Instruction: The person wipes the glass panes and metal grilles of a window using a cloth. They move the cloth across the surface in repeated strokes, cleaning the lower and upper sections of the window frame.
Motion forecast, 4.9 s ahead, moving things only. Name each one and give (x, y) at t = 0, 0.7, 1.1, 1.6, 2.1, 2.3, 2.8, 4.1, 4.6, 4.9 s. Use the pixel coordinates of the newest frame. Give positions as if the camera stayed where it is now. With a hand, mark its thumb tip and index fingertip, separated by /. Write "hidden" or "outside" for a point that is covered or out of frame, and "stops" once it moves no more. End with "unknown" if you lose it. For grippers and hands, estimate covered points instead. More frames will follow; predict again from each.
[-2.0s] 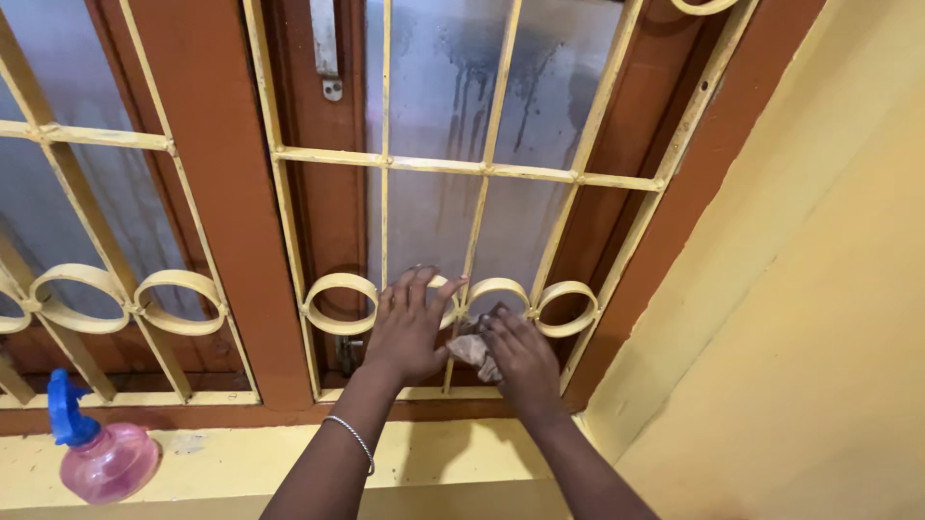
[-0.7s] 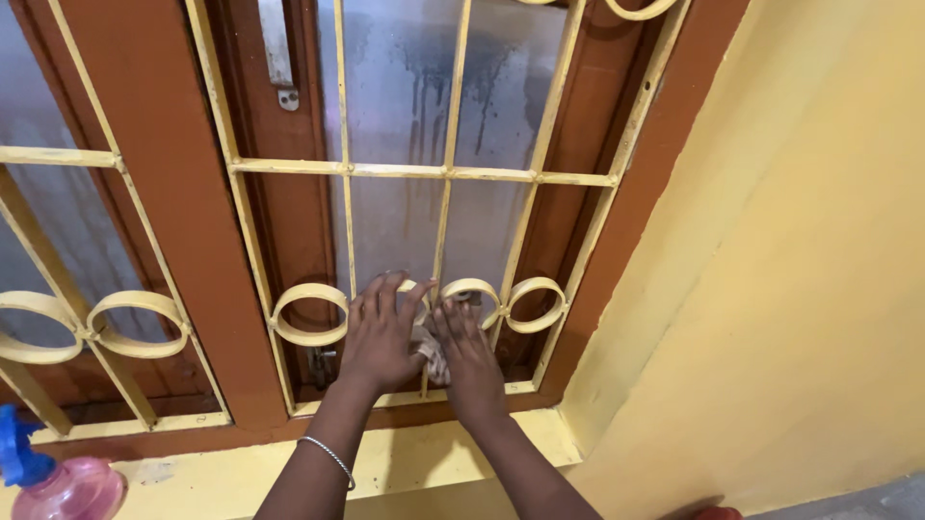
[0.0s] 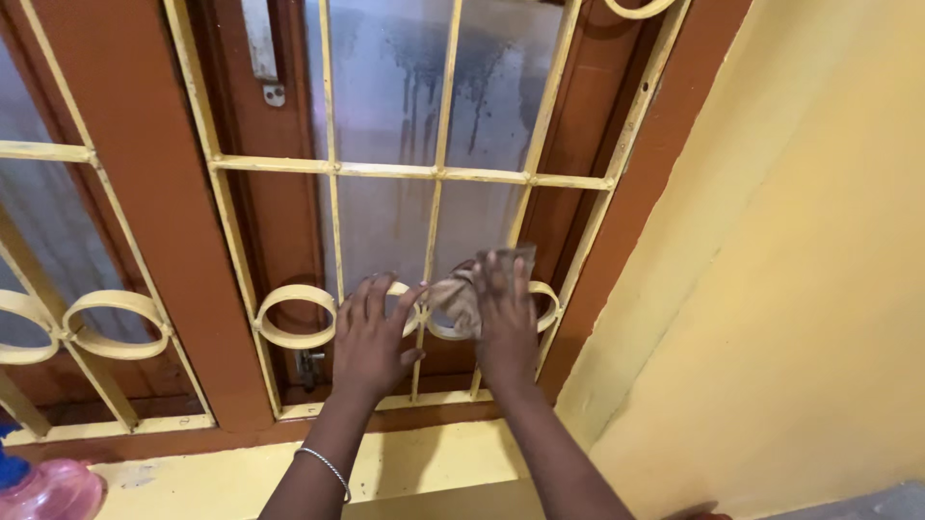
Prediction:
beige cleaning cloth: (465, 293) (465, 330) (428, 360) (497, 283) (486, 340) (516, 341) (530, 329) (518, 270) (433, 199) (431, 202)
left hand: (418, 357)/(421, 281) (414, 345)/(422, 282) (416, 343)/(421, 280) (417, 347)/(422, 283) (417, 346)/(423, 280) (416, 348)/(421, 282) (418, 348)/(421, 283) (413, 351)/(421, 285) (401, 303)/(383, 253) (343, 205)/(317, 106)
right hand: (500, 317)/(478, 260) (487, 365)/(480, 309) (441, 381)/(437, 332) (503, 314)/(521, 269) (512, 376)/(493, 325) (527, 358)/(516, 325) (548, 373)/(536, 309) (507, 286)/(520, 262) (441, 197)/(454, 181) (451, 209)/(450, 184)

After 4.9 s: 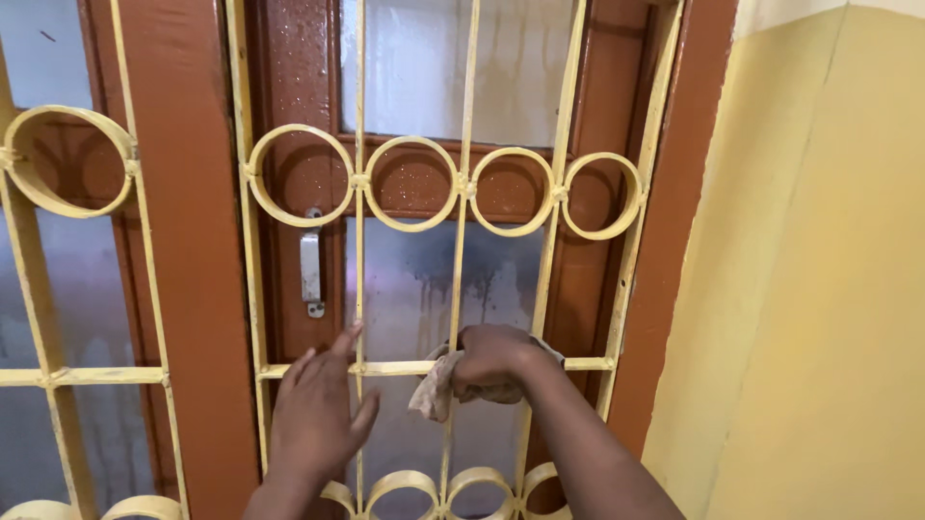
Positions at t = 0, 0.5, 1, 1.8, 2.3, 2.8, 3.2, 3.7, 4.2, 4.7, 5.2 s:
beige cleaning cloth: (448, 384) (463, 383) (387, 312) (358, 370) (461, 356) (444, 387) (529, 361) (519, 363) (514, 368) (515, 358) (450, 5)
left hand: (371, 392)/(353, 313) (384, 416)/(350, 330) (373, 402)/(352, 350) (370, 404)/(362, 345) (370, 394)/(352, 342) (364, 390)/(347, 340) (364, 385)/(347, 338) (366, 399)/(337, 340) (361, 404)/(332, 339) (344, 368)/(323, 321) outside
right hand: (467, 392)/(465, 364) (453, 391)/(460, 340) (396, 334)/(398, 279) (382, 369)/(380, 354) (442, 375)/(468, 335) (458, 401)/(465, 358) (553, 382)/(554, 358) (538, 368)/(539, 352) (532, 372)/(532, 344) (518, 355)/(531, 341) (444, 14)/outside

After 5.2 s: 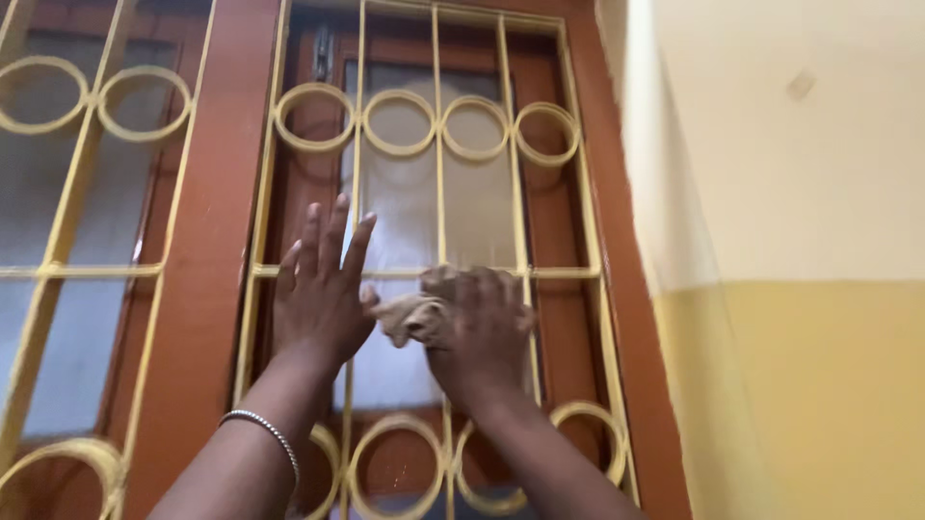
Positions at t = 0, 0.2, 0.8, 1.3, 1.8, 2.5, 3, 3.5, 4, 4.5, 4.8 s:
beige cleaning cloth: (426, 311) (409, 302) (362, 268) (368, 275) (422, 240) (434, 266) (429, 297) (498, 270) (516, 284) (509, 254) (508, 256)
left hand: (371, 289)/(369, 211) (372, 294)/(373, 232) (368, 279)/(365, 231) (381, 288)/(350, 224) (367, 294)/(348, 221) (369, 303)/(341, 224) (358, 308)/(372, 243) (356, 301)/(361, 247) (353, 301)/(356, 249) (354, 300)/(361, 254) (353, 287)/(365, 254)
right hand: (422, 317)/(454, 272) (419, 300)/(430, 246) (379, 288)/(389, 281) (386, 288)/(384, 272) (438, 246)/(441, 207) (458, 282)/(469, 279) (458, 293)/(457, 271) (523, 289)/(523, 275) (540, 288)/(540, 261) (484, 276)/(512, 242) (495, 273)/(509, 245)

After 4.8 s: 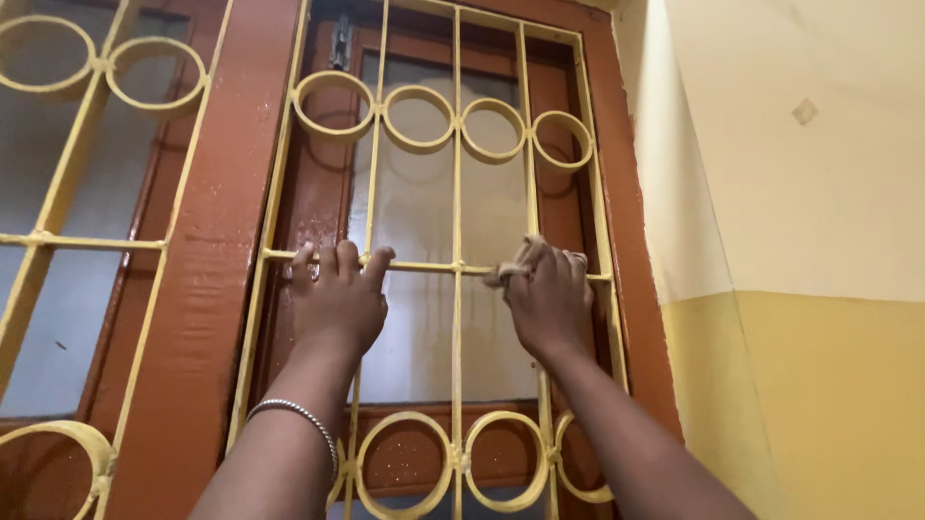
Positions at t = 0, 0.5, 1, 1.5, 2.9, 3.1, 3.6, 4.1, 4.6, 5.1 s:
beige cleaning cloth: (525, 261) (531, 359) (542, 383) (541, 382) (440, 373) (439, 377) (442, 387) (382, 387) (315, 234) (205, 245)
left hand: (368, 283)/(381, 250) (381, 322)/(387, 248) (331, 405)/(393, 250) (334, 408)/(393, 247) (330, 346)/(386, 250) (338, 338)/(383, 252) (333, 350)/(358, 259) (201, 339)/(174, 246) (205, 344)/(183, 241) (208, 344)/(189, 243)
right hand: (511, 277)/(525, 250) (527, 383)/(550, 359) (527, 405)/(541, 370) (528, 401)/(536, 371) (430, 398)/(459, 378) (429, 405)/(458, 377) (436, 405)/(462, 380) (376, 404)/(407, 357) (314, 243)/(329, 210) (186, 258)/(240, 203)

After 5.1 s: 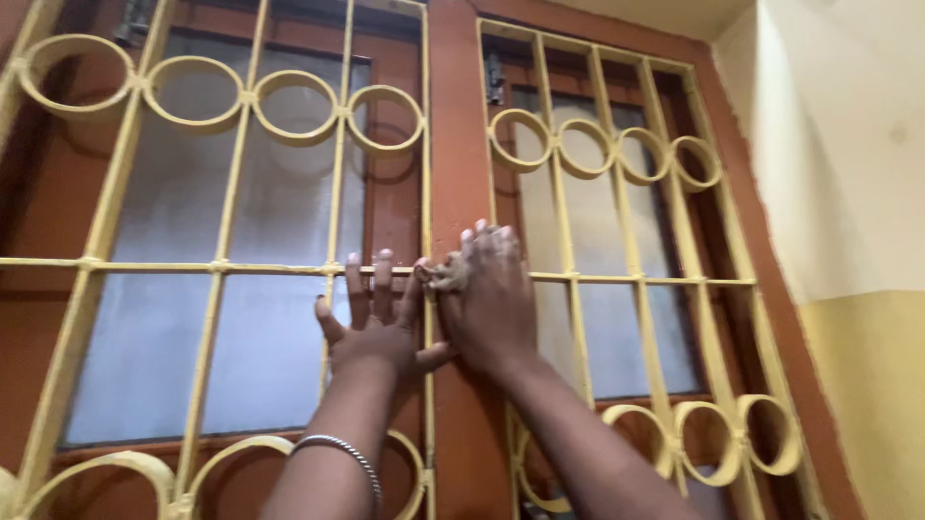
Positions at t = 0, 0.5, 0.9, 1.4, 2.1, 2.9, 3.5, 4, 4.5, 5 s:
beige cleaning cloth: (452, 269) (476, 367) (466, 319) (449, 253) (454, 331) (463, 379) (448, 378) (313, 257) (313, 363) (335, 384)
left hand: (452, 353)/(419, 267) (442, 395)/(418, 274) (433, 410)/(413, 273) (437, 403)/(407, 268) (426, 384)/(404, 263) (381, 395)/(381, 279) (254, 374)/(225, 247) (251, 375)/(222, 252) (242, 394)/(221, 251) (215, 413)/(216, 262)
right hand: (441, 280)/(476, 231) (482, 395)/(453, 355) (455, 329)/(467, 282) (448, 267)/(452, 224) (429, 365)/(442, 297) (421, 436)/(426, 351) (430, 410)/(426, 362) (286, 263)/(313, 219) (312, 379)/(348, 307) (303, 429)/(360, 345)

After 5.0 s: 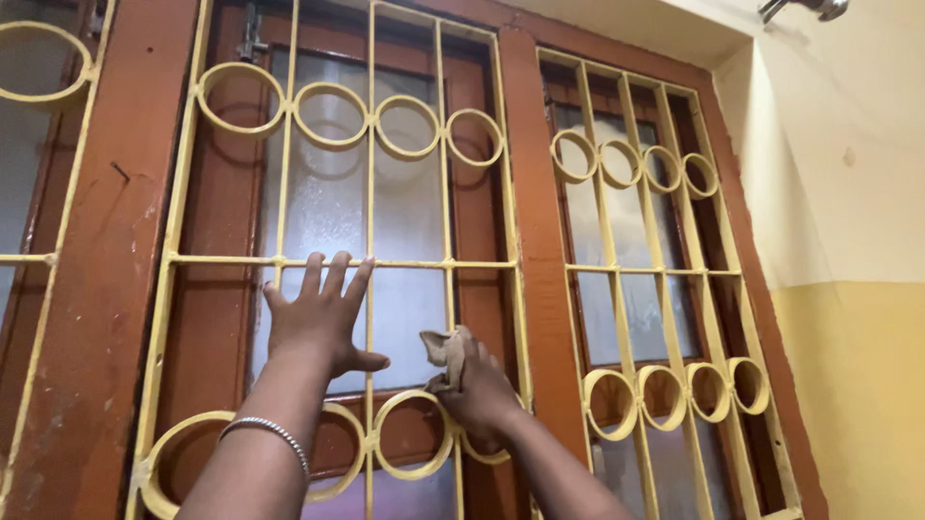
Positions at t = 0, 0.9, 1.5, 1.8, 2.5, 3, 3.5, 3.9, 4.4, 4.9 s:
beige cleaning cloth: (448, 354) (434, 375) (441, 366) (406, 320) (371, 311) (357, 380) (271, 395) (235, 276) (254, 370) (191, 262)
left hand: (384, 375)/(368, 260) (379, 367)/(361, 260) (356, 352)/(350, 250) (289, 347)/(281, 239) (294, 347)/(288, 240) (282, 358)/(276, 240) (186, 347)/(168, 228) (178, 344)/(163, 231) (137, 377)/(141, 250) (98, 430)/(143, 258)
right hand: (430, 388)/(462, 324) (430, 406)/(454, 331) (437, 394)/(457, 326) (407, 327)/(423, 270) (363, 326)/(366, 339) (353, 400)/(379, 360) (301, 371)/(285, 335) (237, 292)/(282, 233) (283, 396)/(303, 324) (223, 256)/(193, 205)

